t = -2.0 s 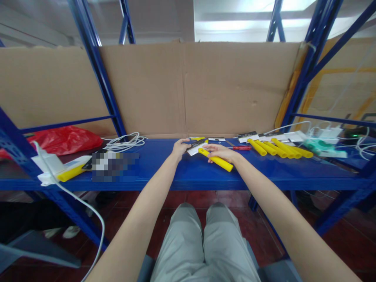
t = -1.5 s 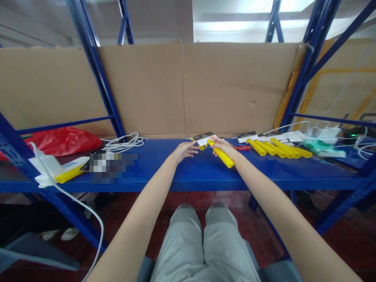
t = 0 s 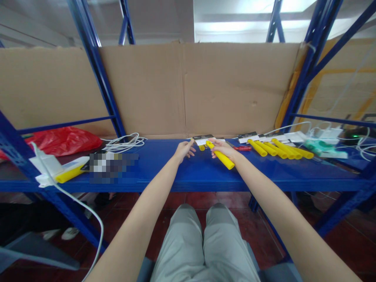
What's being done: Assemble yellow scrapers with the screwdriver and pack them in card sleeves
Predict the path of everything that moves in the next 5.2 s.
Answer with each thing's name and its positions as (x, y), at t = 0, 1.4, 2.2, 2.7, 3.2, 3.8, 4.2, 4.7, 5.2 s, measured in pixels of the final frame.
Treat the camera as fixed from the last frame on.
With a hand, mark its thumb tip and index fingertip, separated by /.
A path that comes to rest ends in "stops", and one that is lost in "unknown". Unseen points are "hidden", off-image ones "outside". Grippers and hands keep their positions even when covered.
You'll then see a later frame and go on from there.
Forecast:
yellow scraper in card sleeve: (217, 153) (268, 129) (264, 138) (263, 143) (263, 146) stops
left hand: (194, 140)/(195, 145) (206, 154)/(206, 157) (208, 155)/(208, 157) (204, 152)/(205, 154) (202, 151)/(204, 148) (204, 152)/(205, 147) (204, 152)/(205, 147) (204, 153)/(205, 148) (196, 148)/(197, 146)
right hand: (210, 150)/(206, 139) (259, 129)/(265, 120) unknown

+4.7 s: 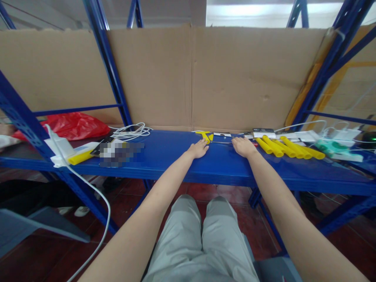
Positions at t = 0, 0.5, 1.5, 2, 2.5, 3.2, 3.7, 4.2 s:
yellow T-shaped scraper handle: (205, 137) (200, 139) (193, 139) (192, 140) (190, 141) (189, 143) (190, 145) (191, 147)
left hand: (208, 146)/(209, 142) (200, 141)/(201, 139) (192, 143)/(193, 139) (188, 142)/(189, 140) (185, 141)/(183, 136) (189, 141)/(187, 138) (194, 145)/(198, 140) (201, 147)/(200, 144)

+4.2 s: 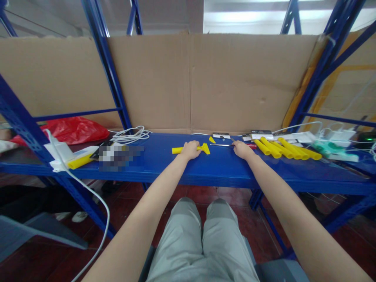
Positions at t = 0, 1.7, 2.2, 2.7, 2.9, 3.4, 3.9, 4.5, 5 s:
metal scraper blade: (233, 141) (233, 141) (234, 141) (234, 142) (234, 142) (235, 142) (226, 143) (211, 144) (211, 144)
left hand: (201, 149)/(200, 147) (200, 149)/(203, 148) (202, 150)/(206, 148) (203, 150)/(206, 148) (203, 150)/(206, 148) (203, 150)/(206, 147) (204, 149)/(205, 146) (202, 148)/(203, 144) (202, 148)/(207, 141)
right hand: (235, 147)/(231, 145) (235, 143)/(237, 142) (235, 142)/(240, 142) (233, 141)/(242, 141) stops

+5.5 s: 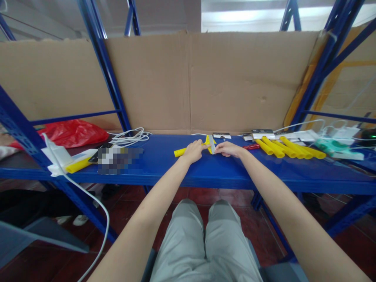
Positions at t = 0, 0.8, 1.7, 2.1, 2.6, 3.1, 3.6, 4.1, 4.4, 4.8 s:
metal scraper blade: (212, 144) (216, 147) (216, 149) (220, 151) (220, 151) (220, 150) (219, 149) (219, 148) (218, 147) (216, 146)
left hand: (199, 149)/(210, 145) (207, 151)/(215, 148) (205, 153)/(217, 149) (210, 153)/(220, 150) (208, 153)/(219, 150) (207, 153)/(219, 149) (206, 151)/(219, 147) (206, 151)/(218, 148) (206, 151)/(217, 147) (205, 151)/(215, 147)
right hand: (213, 152)/(215, 153) (213, 153)/(219, 154) (213, 143)/(218, 147) (214, 139)/(219, 145) (215, 139)/(219, 144) (214, 142)/(219, 146) (214, 139)/(218, 143) (213, 140)/(219, 144) (212, 142)/(217, 146) (214, 148)/(216, 147)

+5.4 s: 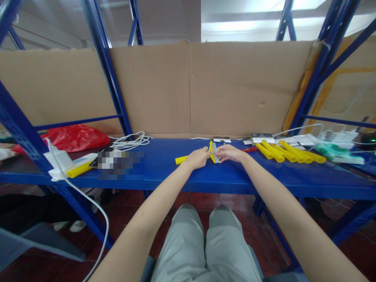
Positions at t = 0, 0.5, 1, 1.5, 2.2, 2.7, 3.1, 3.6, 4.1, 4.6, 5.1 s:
metal scraper blade: (215, 153) (208, 154) (208, 156) (208, 155) stops
small yellow clamp plate: (212, 144) (212, 144) (212, 144) (212, 144) (213, 148) (213, 147) (213, 148) (215, 146) (215, 144) (220, 138) (219, 140)
left hand: (208, 156)/(215, 151) (202, 156)/(207, 154) (202, 158)/(207, 156) stops
right hand: (213, 155)/(216, 153) (220, 148)/(217, 148) (209, 150)/(208, 148) (211, 152)/(210, 150) (214, 151)/(213, 152) (214, 151)/(213, 151) (214, 151)/(213, 152) (216, 152)/(214, 151) (218, 144)/(216, 144) (223, 137)/(228, 132) (223, 138)/(222, 136)

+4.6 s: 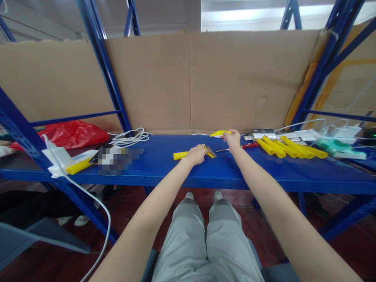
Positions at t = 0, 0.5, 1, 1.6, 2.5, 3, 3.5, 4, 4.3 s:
small yellow clamp plate: (220, 133) (219, 135) (217, 141) (215, 143) (210, 149) (210, 150) (211, 152) (211, 149) (213, 145)
right hand: (224, 133)/(228, 128) (223, 134)/(223, 131) (219, 139)/(219, 137) (215, 141)/(215, 140) (210, 147)/(209, 146) (210, 148)/(208, 147) (210, 146)/(209, 143) (214, 140)/(214, 139) (211, 139)/(211, 140)

